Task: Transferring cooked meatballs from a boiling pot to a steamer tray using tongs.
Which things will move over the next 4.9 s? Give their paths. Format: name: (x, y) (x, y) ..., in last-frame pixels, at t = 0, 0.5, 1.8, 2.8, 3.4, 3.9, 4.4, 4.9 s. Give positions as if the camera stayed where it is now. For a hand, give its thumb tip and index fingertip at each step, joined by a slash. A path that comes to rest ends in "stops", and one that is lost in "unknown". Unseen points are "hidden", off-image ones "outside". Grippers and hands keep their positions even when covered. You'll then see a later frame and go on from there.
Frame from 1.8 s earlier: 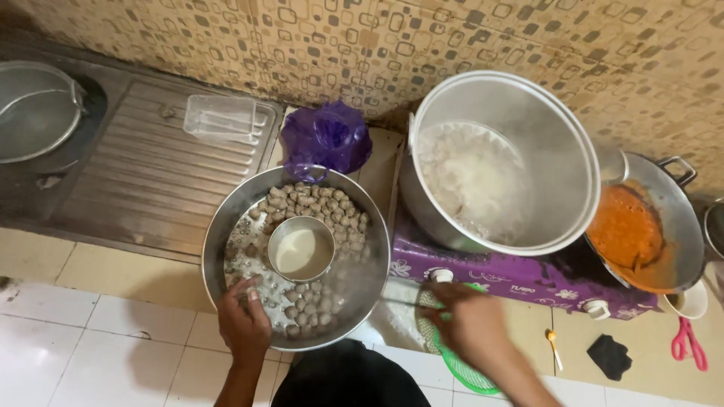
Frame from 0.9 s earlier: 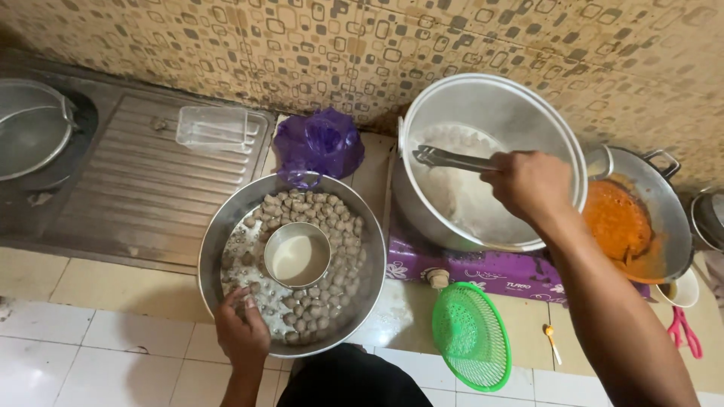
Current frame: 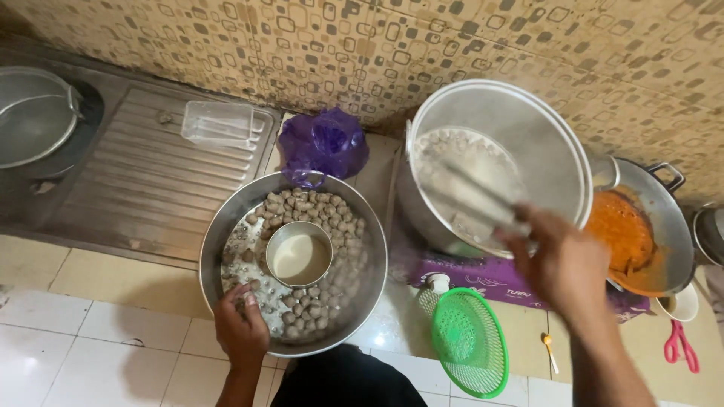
metal tongs: (475, 201) (448, 166) (477, 171) (395, 298) (507, 167) (458, 150) (504, 213) (413, 299)
right hand: (501, 230)/(519, 206) (470, 171)/(475, 171) (507, 192)/(520, 186) (414, 315)/(417, 302) (545, 191)/(554, 168) (487, 144)/(496, 151) (558, 252)/(573, 231) (444, 311)/(450, 286)

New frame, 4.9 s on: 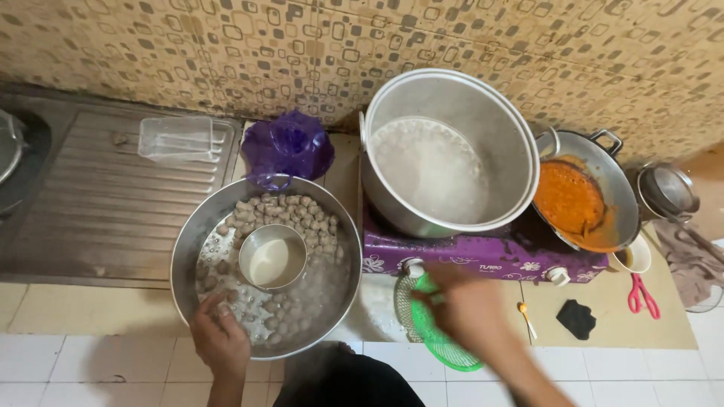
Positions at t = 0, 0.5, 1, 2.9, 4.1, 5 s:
metal tongs: (387, 287) (485, 198) (502, 175) (443, 218) (480, 204) (396, 283)
right hand: (417, 295)/(420, 270) (495, 187)/(511, 185) (541, 185)/(551, 178) (467, 246)/(463, 240) (510, 208)/(517, 202) (422, 287)/(426, 263)

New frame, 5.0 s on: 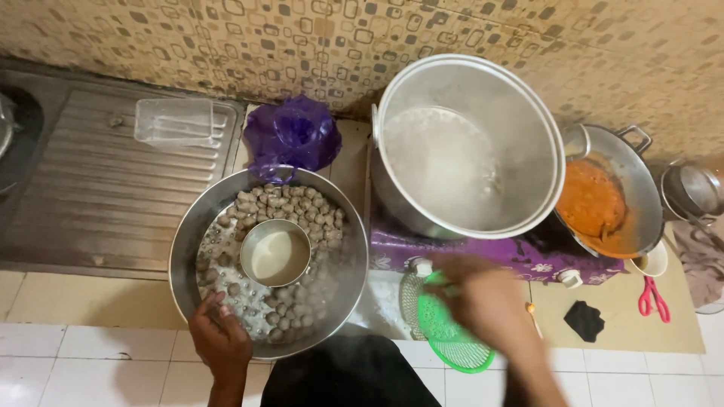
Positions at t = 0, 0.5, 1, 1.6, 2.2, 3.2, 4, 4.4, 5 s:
metal tongs: (405, 283) (509, 173) (501, 169) (408, 263) (506, 159) (386, 271) (444, 146) (440, 139) (392, 270)
right hand: (432, 288)/(437, 263) (543, 160)/(550, 169) (553, 191)/(558, 178) (473, 279)/(457, 239) (536, 153)/(542, 160) (423, 283)/(421, 264) (459, 157)/(477, 150) (479, 139)/(485, 146) (433, 281)/(429, 271)

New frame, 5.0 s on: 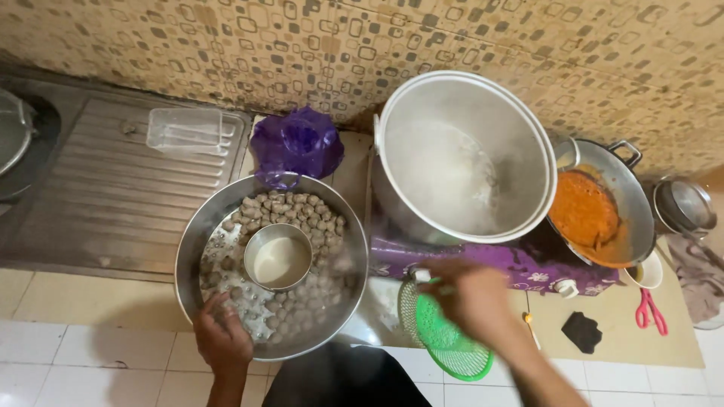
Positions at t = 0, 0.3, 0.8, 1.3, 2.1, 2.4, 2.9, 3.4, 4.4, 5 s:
metal tongs: (390, 275) (375, 286) (500, 173) (514, 159) (425, 271) (522, 185) (501, 184) (407, 263) (422, 157) (445, 210)
left hand: (229, 313)/(220, 298) (224, 317)/(218, 300) (225, 315)/(205, 300) (228, 313)/(211, 299) (224, 322)/(208, 305) (227, 318)/(208, 300) (224, 317)/(206, 303) (232, 311)/(219, 295) (230, 314)/(211, 299) (227, 317)/(214, 303)
right hand: (429, 286)/(425, 277) (385, 297)/(388, 275) (535, 165)/(539, 171) (548, 174)/(559, 171) (468, 291)/(464, 249) (544, 198)/(565, 191) (533, 188)/(548, 188) (445, 271)/(438, 256) (445, 161)/(456, 157) (492, 237)/(497, 222)

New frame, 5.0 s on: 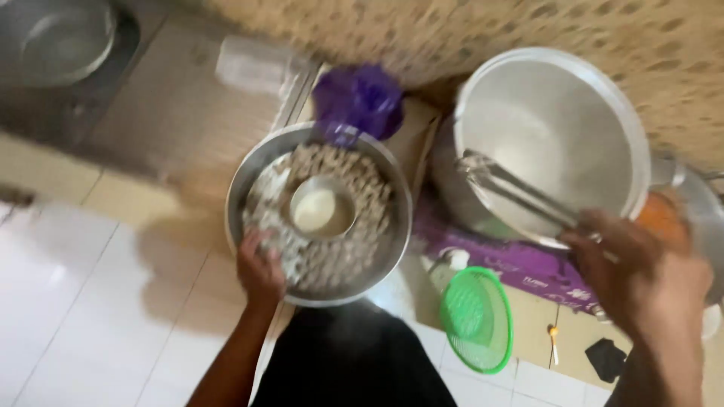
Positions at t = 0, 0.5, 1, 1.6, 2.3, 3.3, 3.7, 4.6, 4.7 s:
metal tongs: (523, 196) (480, 229) (496, 144) (547, 160) (533, 187) (561, 141) (445, 256) (576, 201) (566, 196)
grey meatball: hidden hidden hidden hidden hidden (515, 118) (393, 229) hidden hidden
right hand: (572, 236)/(582, 222) (509, 256)/(522, 222) (516, 157)/(533, 154) (588, 197)/(598, 183) (555, 236)/(581, 208) (608, 184)/(614, 173) (475, 285)/(478, 262) (622, 201)/(624, 202) (605, 191)/(609, 189)

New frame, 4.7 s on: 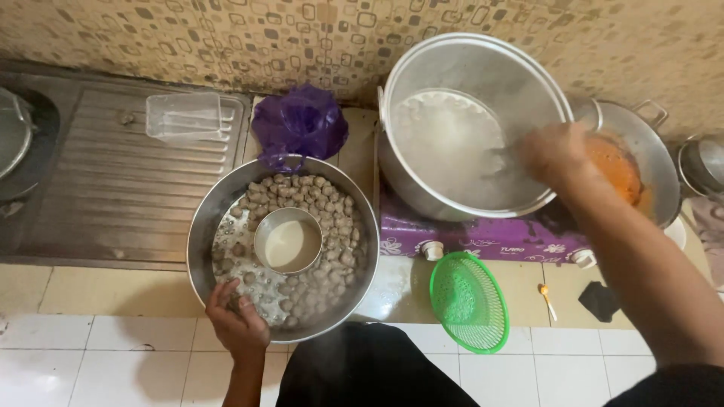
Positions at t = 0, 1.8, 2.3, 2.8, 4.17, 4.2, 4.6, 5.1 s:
metal tongs: (502, 161) (469, 151) (465, 135) (473, 140) (501, 148) (503, 142) (493, 121) (444, 111)
left hand: (244, 301)/(220, 286) (257, 289)/(250, 285) (253, 293)/(240, 278) (253, 288)/(237, 272) (253, 284)/(229, 276) (253, 285)/(230, 277) (253, 289)/(235, 276) (255, 285)/(238, 272)
right hand: (533, 147)/(536, 144) (505, 155)/(504, 157) (494, 139)/(496, 136) (502, 143)/(495, 145) (534, 146)/(545, 149) (537, 144)/(551, 147) (519, 132)/(547, 133) (469, 119)/(475, 120)

